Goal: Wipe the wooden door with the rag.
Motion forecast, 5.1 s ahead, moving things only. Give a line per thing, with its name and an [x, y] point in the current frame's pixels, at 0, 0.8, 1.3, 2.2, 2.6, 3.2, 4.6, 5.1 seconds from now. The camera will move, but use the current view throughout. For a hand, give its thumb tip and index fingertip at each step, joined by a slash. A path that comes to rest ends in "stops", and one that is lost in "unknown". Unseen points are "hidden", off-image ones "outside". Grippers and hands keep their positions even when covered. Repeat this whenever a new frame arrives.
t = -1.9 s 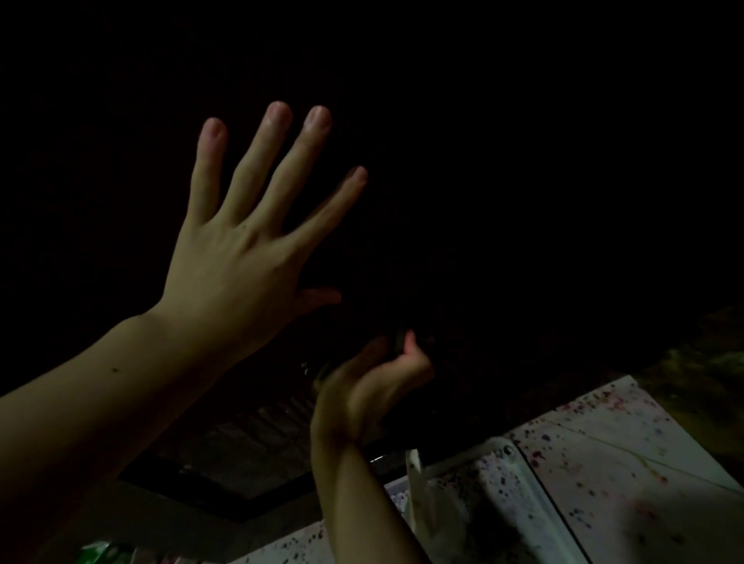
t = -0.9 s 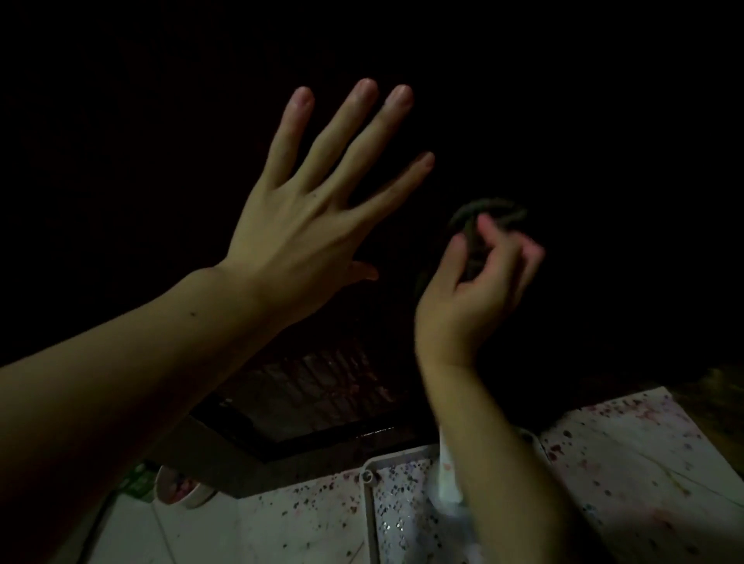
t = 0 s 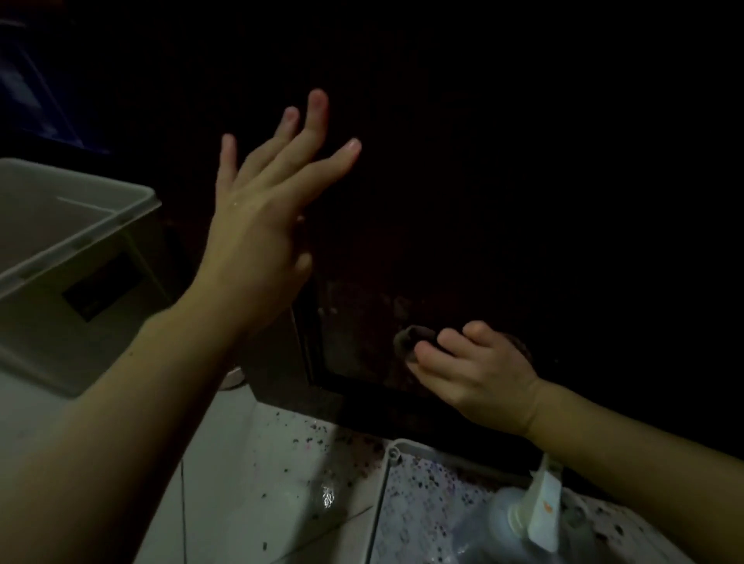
dark gray-green rag: [421, 342] [383, 287] [386, 309] [363, 357] [413, 400] [474, 401] [500, 358] [499, 359]
white spray bottle: [514, 523] [514, 523] [514, 523] [514, 523] [514, 523] [514, 523] [514, 523] [530, 521]
left hand: [307, 218]/[350, 134] [289, 289]/[295, 196] [290, 289]/[304, 209] [307, 296]/[318, 223] [346, 304]/[322, 220] [416, 315]/[425, 226] [567, 436]/[536, 428] [576, 504]/[543, 466]
right hand: [425, 356]/[417, 351] [334, 300]/[324, 284] [333, 337]/[322, 317] [390, 371]/[387, 365] [445, 412]/[447, 409] [514, 403]/[510, 405] [536, 371]/[525, 363] [534, 364]/[525, 363]

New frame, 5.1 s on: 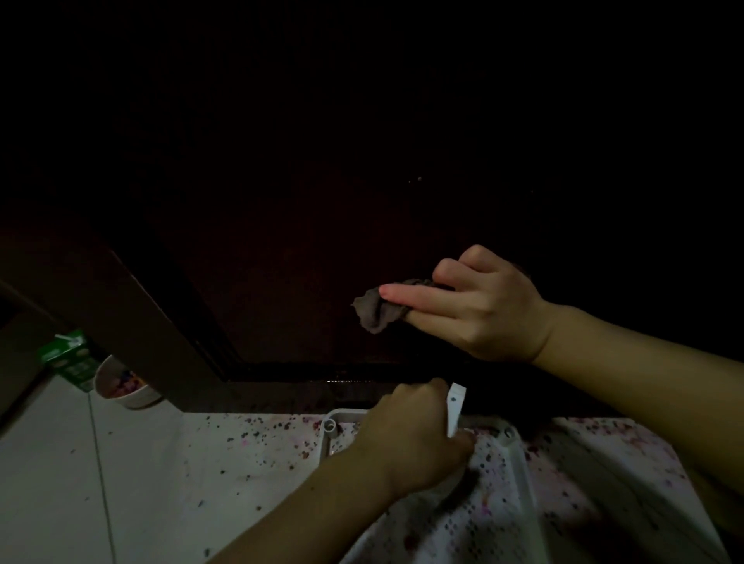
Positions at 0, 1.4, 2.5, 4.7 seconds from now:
dark gray-green rag: [384, 306] [352, 347] [360, 381] [431, 378]
white spray bottle: [448, 454] [398, 518] stops
left hand: [475, 426]/[446, 399] [283, 247]/[207, 134] [269, 276]/[213, 169] [343, 284]/[291, 179]
right hand: [416, 303]/[410, 304] [385, 344]/[384, 343] [394, 383]/[393, 376] [450, 374]/[457, 377]

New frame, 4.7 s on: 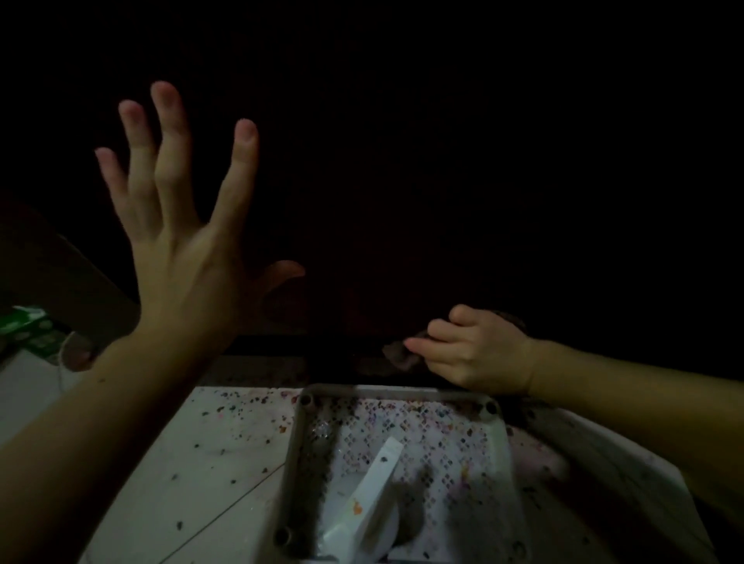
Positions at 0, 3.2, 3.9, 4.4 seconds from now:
dark gray-green rag: [409, 352] [404, 365] [618, 352] [493, 369]
left hand: [306, 248]/[234, 120] [435, 293]/[554, 259] [433, 288]/[549, 258] [421, 271]/[532, 234]
right hand: [430, 348]/[437, 351] [464, 334]/[458, 335] [607, 348]/[645, 349] [496, 347]/[513, 343]

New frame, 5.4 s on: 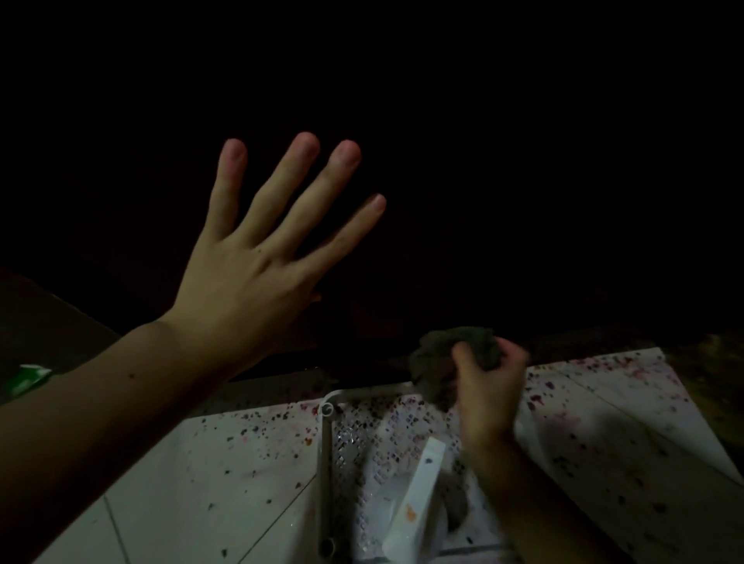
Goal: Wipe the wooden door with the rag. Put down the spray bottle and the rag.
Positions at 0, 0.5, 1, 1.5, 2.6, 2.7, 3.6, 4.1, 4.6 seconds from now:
dark gray-green rag: [448, 361] [414, 375] [397, 377] [315, 440] [389, 363] [403, 387] [456, 362] [479, 449] [469, 439]
white spray bottle: [412, 512] [412, 512] [412, 512] [412, 512] [412, 512] [412, 512] [412, 512] [403, 514] [362, 447]
left hand: [312, 276]/[371, 181] [331, 277]/[375, 184] [280, 267]/[368, 197] [219, 281]/[304, 227] [241, 309]/[293, 235] [245, 311]/[296, 236] [290, 323]/[302, 247] [439, 496]/[427, 453] [356, 395]/[356, 394]
right hand: [459, 347]/[490, 334] [430, 376]/[434, 362] [411, 377]/[410, 372] [291, 413]/[262, 381] [426, 389]/[402, 360] [437, 418]/[406, 380] [461, 356]/[446, 316] [487, 440]/[470, 405] [471, 427]/[459, 393]

